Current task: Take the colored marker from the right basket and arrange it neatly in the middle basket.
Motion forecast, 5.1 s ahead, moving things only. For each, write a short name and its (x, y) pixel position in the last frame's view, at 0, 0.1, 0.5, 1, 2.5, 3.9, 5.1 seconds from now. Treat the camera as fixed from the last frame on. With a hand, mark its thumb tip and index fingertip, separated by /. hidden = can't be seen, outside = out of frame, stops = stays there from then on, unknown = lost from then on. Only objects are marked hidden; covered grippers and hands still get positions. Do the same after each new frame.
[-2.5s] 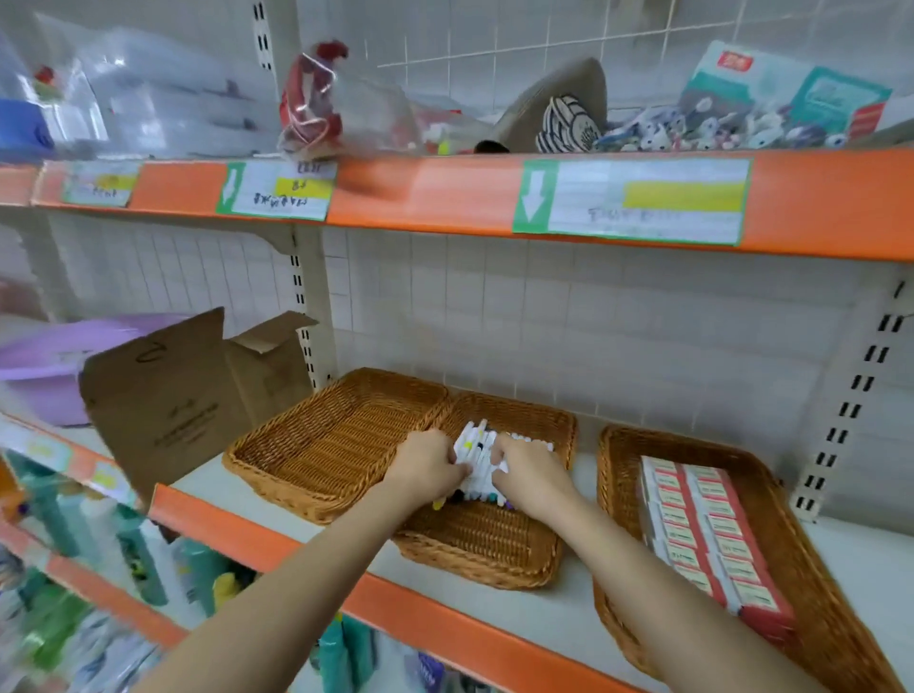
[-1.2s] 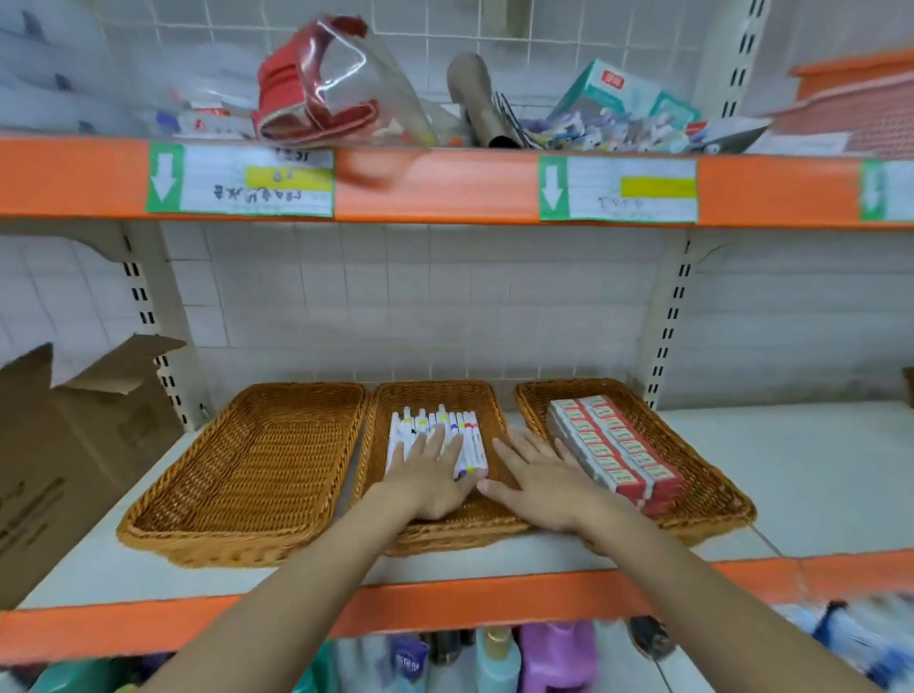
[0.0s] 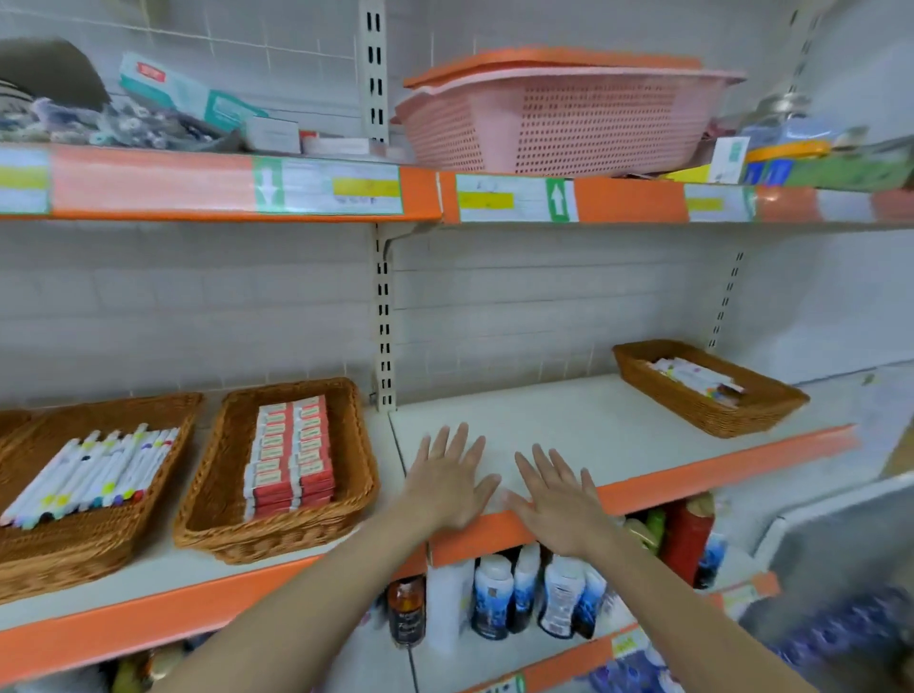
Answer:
white marker with yellow cap: hidden hidden hidden hidden (687, 404) (498, 430) (129, 455)
white marker with pink band: hidden hidden hidden hidden (688, 370) (539, 418) (182, 441)
left hand: (496, 471)/(480, 429) (515, 459)/(498, 421) (607, 433)/(590, 404) (723, 413)/(689, 388) (693, 374)/(662, 372) (499, 437)/(485, 438) (111, 462)/(109, 475)
right hand: (502, 490)/(517, 447) (528, 470)/(541, 433) (617, 444)/(622, 415) (733, 418)/(734, 388) (703, 372)/(695, 357) (553, 421)/(538, 417) (177, 454)/(172, 436)

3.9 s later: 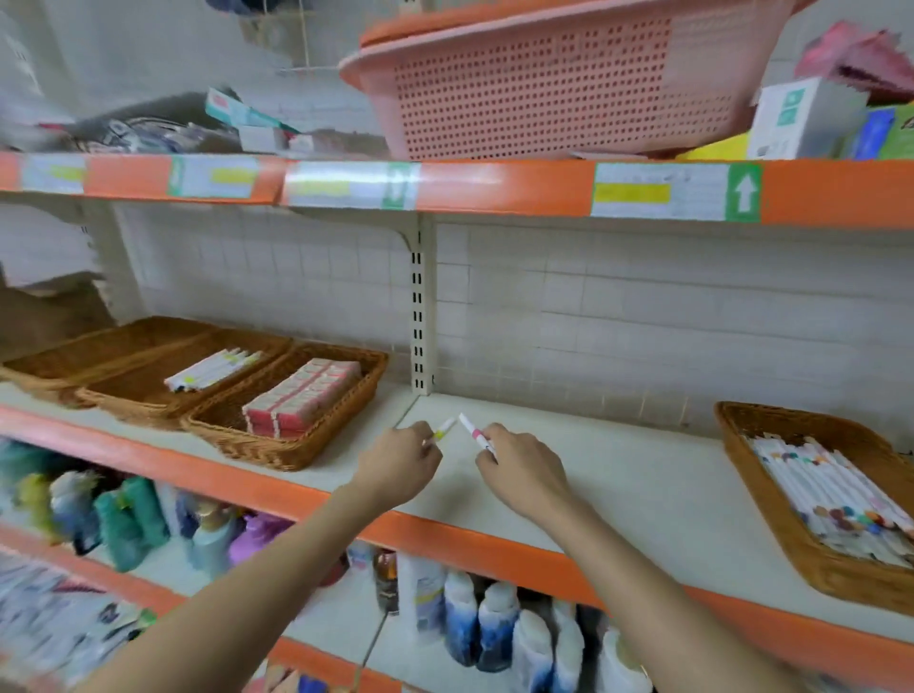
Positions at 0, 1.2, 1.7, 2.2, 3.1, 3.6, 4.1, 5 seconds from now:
white marker with yellow cap: (438, 434) (201, 361) (192, 356) (226, 360) hidden hidden hidden hidden
white marker with pink band: (478, 437) (228, 362) (216, 362) (237, 361) hidden hidden hidden hidden
left hand: (429, 440)/(426, 439) (187, 361)/(190, 370) (181, 362)/(191, 357) (223, 360)/(228, 353) (222, 377)/(243, 350) (272, 445)/(298, 400) (413, 463)/(431, 416) (815, 556)/(790, 494)
right hand: (487, 446)/(486, 438) (217, 368)/(228, 357) (218, 363)/(219, 357) (224, 367)/(242, 361) (200, 387)/(245, 364) (251, 466)/(306, 428) (400, 483)/(446, 444) (817, 577)/(848, 520)

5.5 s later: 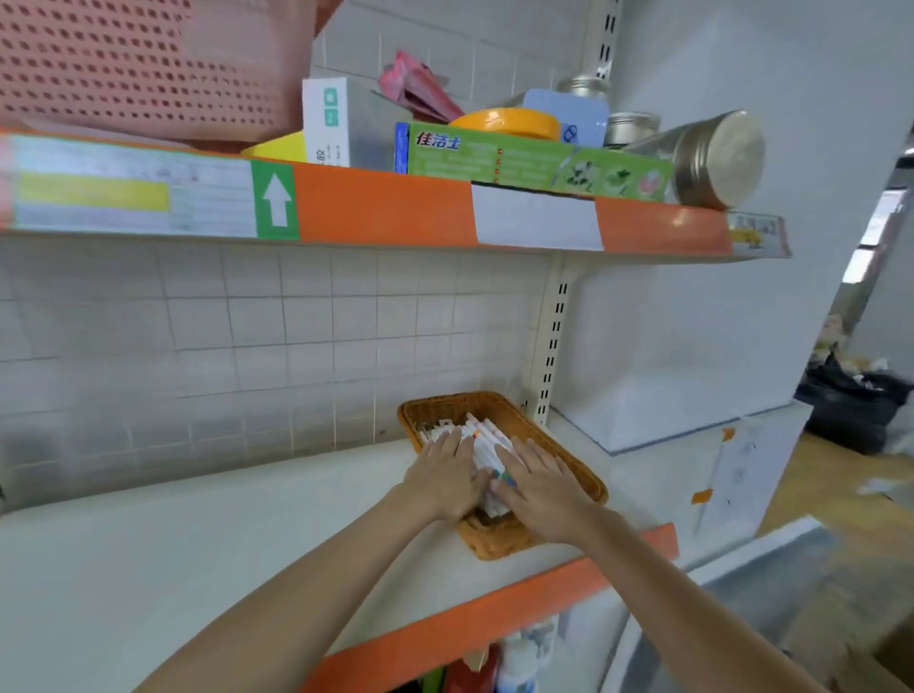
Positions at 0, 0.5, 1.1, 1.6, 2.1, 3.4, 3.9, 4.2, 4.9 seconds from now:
white marker with dark red band: hidden hidden hidden (444, 408) (296, 490) outside outside outside outside
white marker with yellow-orange band: hidden hidden hidden (469, 431) (338, 506) outside outside outside outside
left hand: (486, 462)/(465, 432) (472, 439)/(444, 427) (471, 437)/(451, 430) (449, 410)/(433, 415) (282, 497)/(260, 521) outside unknown
right hand: (493, 476)/(497, 439) (480, 446)/(478, 417) (483, 444)/(491, 435) (472, 433)/(465, 419) (346, 511)/(338, 512) outside outside outside outside

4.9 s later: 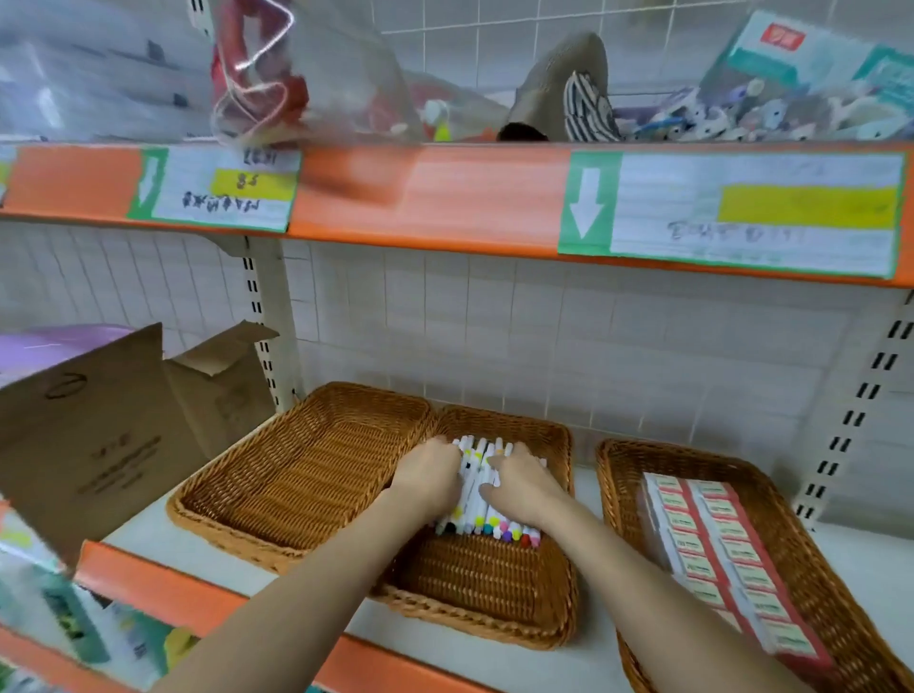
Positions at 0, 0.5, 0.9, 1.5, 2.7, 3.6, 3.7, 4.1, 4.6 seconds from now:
left hand: (449, 464)/(447, 464) (475, 484)/(467, 475) (553, 526)/(551, 476) outside/(911, 667) outside outside outside outside outside
right hand: (481, 484)/(491, 465) (482, 499)/(494, 463) (538, 553)/(570, 497) outside outside outside outside outside outside

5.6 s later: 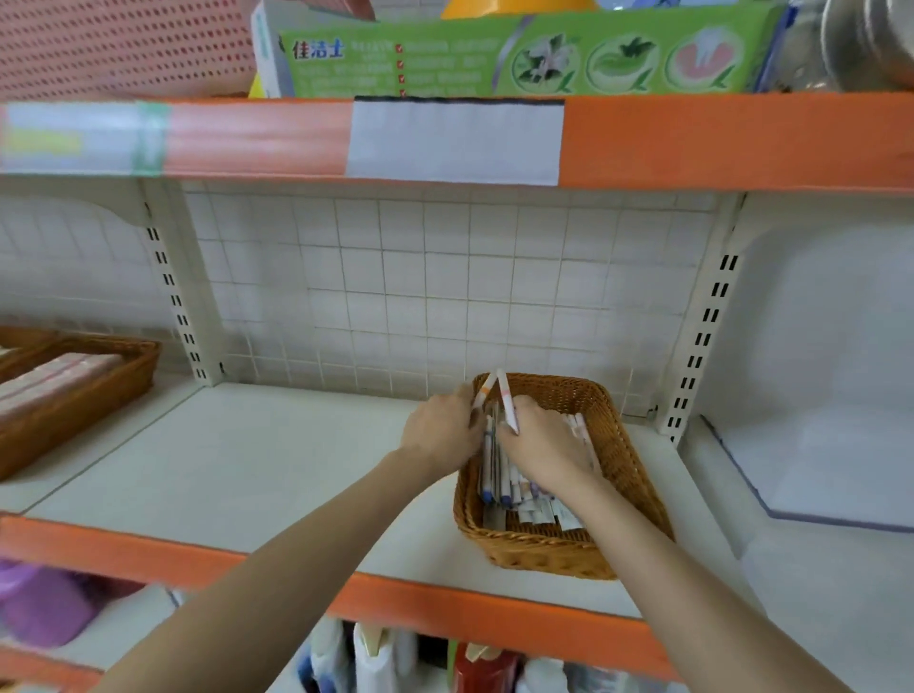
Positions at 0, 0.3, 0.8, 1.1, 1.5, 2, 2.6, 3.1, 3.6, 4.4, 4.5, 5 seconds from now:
white marker with orange band: (483, 394) (352, 415) (49, 457) outside outside outside outside outside hidden hidden hidden hidden
white marker with light pink band: (507, 404) (386, 419) (93, 460) (32, 425) (19, 373) outside outside outside hidden hidden hidden hidden
left hand: (480, 399)/(467, 407) (340, 426)/(331, 440) (34, 468)/(28, 477) outside outside outside outside outside outside outside outside outside/(14, 430)
right hand: (502, 420)/(508, 414) (373, 437)/(382, 407) (71, 483)/(100, 447) (21, 448)/(36, 420) (2, 389)/(21, 359) outside outside outside outside outside outside outside

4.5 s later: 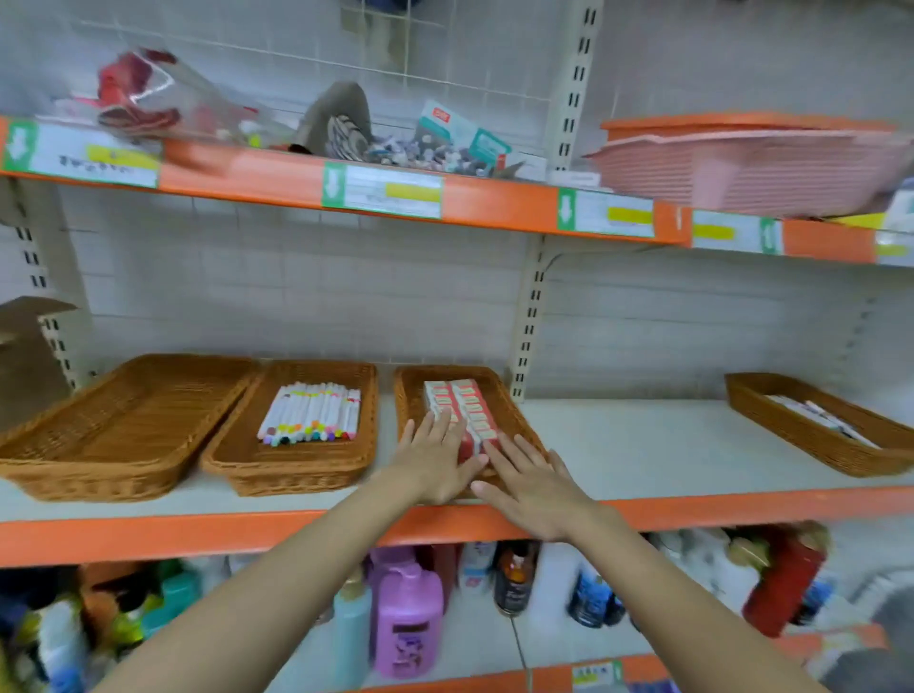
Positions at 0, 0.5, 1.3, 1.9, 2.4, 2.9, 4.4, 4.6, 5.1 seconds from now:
white marker with teal band: hidden hidden hidden hidden hidden hidden (704, 430) (656, 448) (550, 415)
white marker with orange band: hidden hidden hidden hidden hidden (826, 413) (739, 430) (694, 450) (579, 427)
left hand: (484, 455)/(461, 412) (628, 474)/(601, 430) (766, 445)/(735, 410) (886, 437)/(838, 408) (830, 409)/(792, 399) (819, 411)/(771, 394) (708, 436)/(694, 447) (662, 453)/(644, 463) (555, 417)/(540, 433)
right hand: (474, 482)/(485, 436) (620, 508)/(625, 460) (768, 460)/(770, 426) (886, 448)/(876, 420) (846, 419)/(834, 394) (836, 425)/(826, 419) (753, 434)/(736, 430) (709, 456)/(693, 451) (590, 435)/(578, 428)

